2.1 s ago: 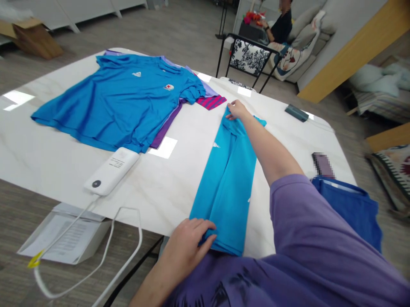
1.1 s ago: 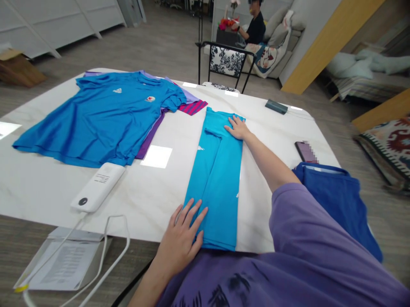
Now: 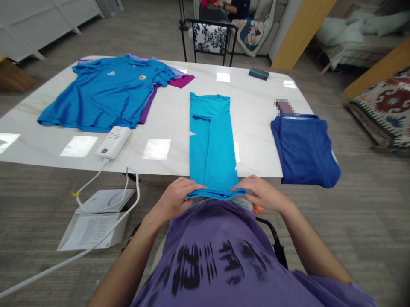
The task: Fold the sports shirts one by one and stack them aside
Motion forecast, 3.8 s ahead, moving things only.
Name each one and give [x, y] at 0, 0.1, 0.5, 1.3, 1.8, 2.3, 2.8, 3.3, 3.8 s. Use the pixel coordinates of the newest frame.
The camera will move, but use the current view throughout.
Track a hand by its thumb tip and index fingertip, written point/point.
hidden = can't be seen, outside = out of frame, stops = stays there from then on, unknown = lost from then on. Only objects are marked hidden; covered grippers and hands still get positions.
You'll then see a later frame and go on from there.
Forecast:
turquoise shirt with large white print: [212, 145] [213, 151] [213, 127] [212, 134] [214, 125] [340, 97] [312, 150] [293, 122] [293, 122]
left hand: [196, 195]/[206, 190] [199, 199]/[209, 195] [198, 96]/[196, 103] [196, 109]/[187, 107] [205, 99]/[196, 93] [359, 37]/[328, 18] [310, 147]/[309, 126] [289, 151]/[284, 129] [133, 117]/[132, 115]
right hand: [239, 195]/[229, 194] [244, 203]/[234, 202] [231, 96]/[233, 104] [224, 111]/[233, 110] [229, 102]/[233, 100] outside/[408, 65] [322, 134]/[330, 124] [310, 134]/[314, 123] [207, 110]/[207, 111]

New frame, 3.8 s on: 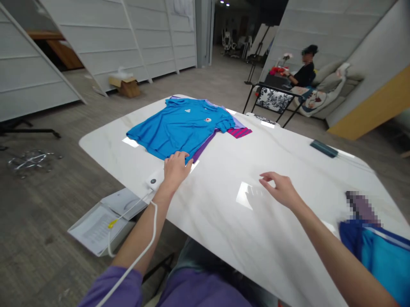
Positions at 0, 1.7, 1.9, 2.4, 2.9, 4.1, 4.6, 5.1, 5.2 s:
blue sports shirt: [179, 128] [231, 172] [256, 189] [261, 191] [261, 193] [255, 207] [255, 207] [243, 196] [244, 198]
left hand: [190, 160]/[189, 157] [281, 228]/[282, 228] [337, 279]/[331, 268] [205, 215]/[206, 204] [194, 211]/[191, 207] [204, 218]/[210, 204] [201, 224]/[208, 203] [201, 222]/[201, 199] [200, 218]/[196, 201]
right hand: [261, 181]/[260, 178] [315, 148]/[318, 147] [345, 166]/[347, 164] [311, 279]/[306, 266] [337, 306]/[331, 302] [309, 261]/[300, 250] [234, 143]/[233, 142] [214, 137]/[220, 137] [214, 140]/[220, 139]

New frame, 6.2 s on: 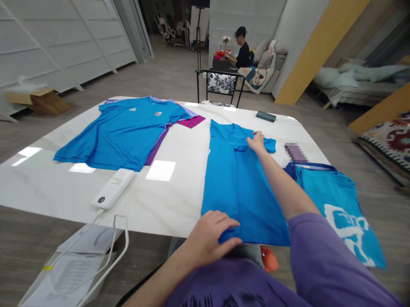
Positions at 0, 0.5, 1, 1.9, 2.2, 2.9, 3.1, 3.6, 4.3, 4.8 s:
blue sports shirt: [240, 183] [234, 181] [223, 176] [230, 175] [230, 176] [225, 176] [215, 174] [210, 177] [214, 181] [214, 173]
left hand: [238, 239]/[238, 225] [219, 220]/[222, 195] [208, 218]/[213, 191] [237, 223]/[241, 204] [273, 248]/[277, 235] [248, 229]/[257, 225] [229, 229]/[237, 222] [205, 230]/[204, 228] [205, 221]/[207, 211] [211, 128]/[209, 127]
right hand: [249, 138]/[251, 135] [217, 121]/[218, 124] [208, 118]/[212, 118] [262, 133]/[271, 132] [267, 144]/[274, 144] [264, 123]/[267, 119] [244, 113]/[246, 109] [211, 128]/[215, 128] [239, 128]/[239, 128] [235, 123]/[236, 124]

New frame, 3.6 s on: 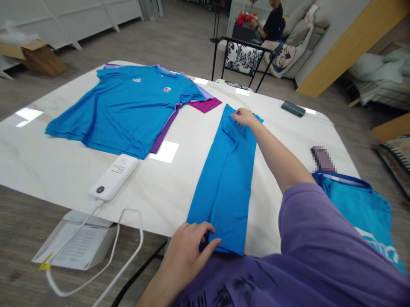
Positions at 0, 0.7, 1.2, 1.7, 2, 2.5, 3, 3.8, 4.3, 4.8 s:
blue sports shirt: [225, 179] [226, 179] [228, 171] [227, 166] [227, 166] [231, 183] [231, 183] [237, 212] [248, 246] [236, 190]
left hand: [216, 241]/[215, 237] [217, 232]/[220, 220] [229, 117]/[226, 114] [223, 114]/[220, 113] [222, 114]/[220, 111] [236, 132]/[234, 123] [204, 248]/[213, 221] [197, 281]/[209, 275] [231, 235]/[224, 229] [239, 200]/[239, 178]
right hand: [229, 117]/[233, 117] [262, 121]/[263, 121] [259, 114]/[259, 116] [259, 119]/[259, 115] [257, 113]/[259, 109] [238, 186]/[237, 170] [241, 258]/[239, 231] [258, 295]/[244, 283] [303, 246]/[285, 227] [239, 182]/[243, 166]

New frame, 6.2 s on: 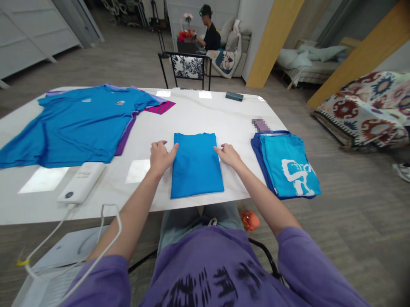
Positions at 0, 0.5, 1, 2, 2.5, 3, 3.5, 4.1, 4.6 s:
blue sports shirt: [196, 165] [197, 164] [235, 146] [286, 166] [290, 164] stops
blue sports shirt: [77, 125] [77, 125] [77, 125] [77, 125] [77, 125] [77, 125] [66, 123] [70, 116] [137, 135]
left hand: [178, 146]/[168, 144] [186, 139]/[181, 140] [224, 128]/[207, 116] [296, 193]/[296, 173] [220, 169]/[214, 153] [108, 159]/[103, 154] [90, 151]/[95, 154] [74, 129]/[75, 131] [182, 157]/[181, 159]
right hand: [214, 148]/[219, 148] [207, 138]/[209, 137] [260, 126]/[260, 121] [289, 155]/[289, 147] [290, 156]/[288, 148] unknown

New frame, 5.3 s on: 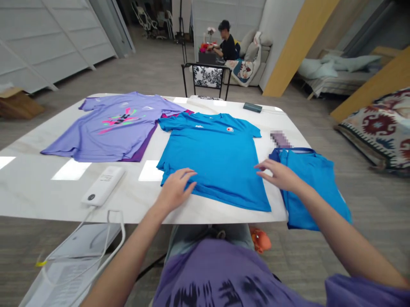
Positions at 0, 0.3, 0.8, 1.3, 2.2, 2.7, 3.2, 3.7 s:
blue sports shirt: [215, 159] [215, 159] [209, 166] [206, 166] [207, 166] [208, 168] [209, 169] [207, 176]
left hand: [196, 183]/[199, 175] [162, 189]/[163, 181] [155, 204]/[149, 207] [156, 207]/[152, 202] [143, 207]/[141, 207] [138, 218]/[137, 219] [181, 173]/[181, 161] [182, 174]/[182, 160]
right hand: [259, 171]/[254, 167] [260, 209]/[256, 201] [268, 216]/[267, 210] [267, 217]/[269, 212] [279, 213]/[278, 211] [280, 218]/[279, 215] [263, 141]/[260, 141] [250, 129]/[253, 129]

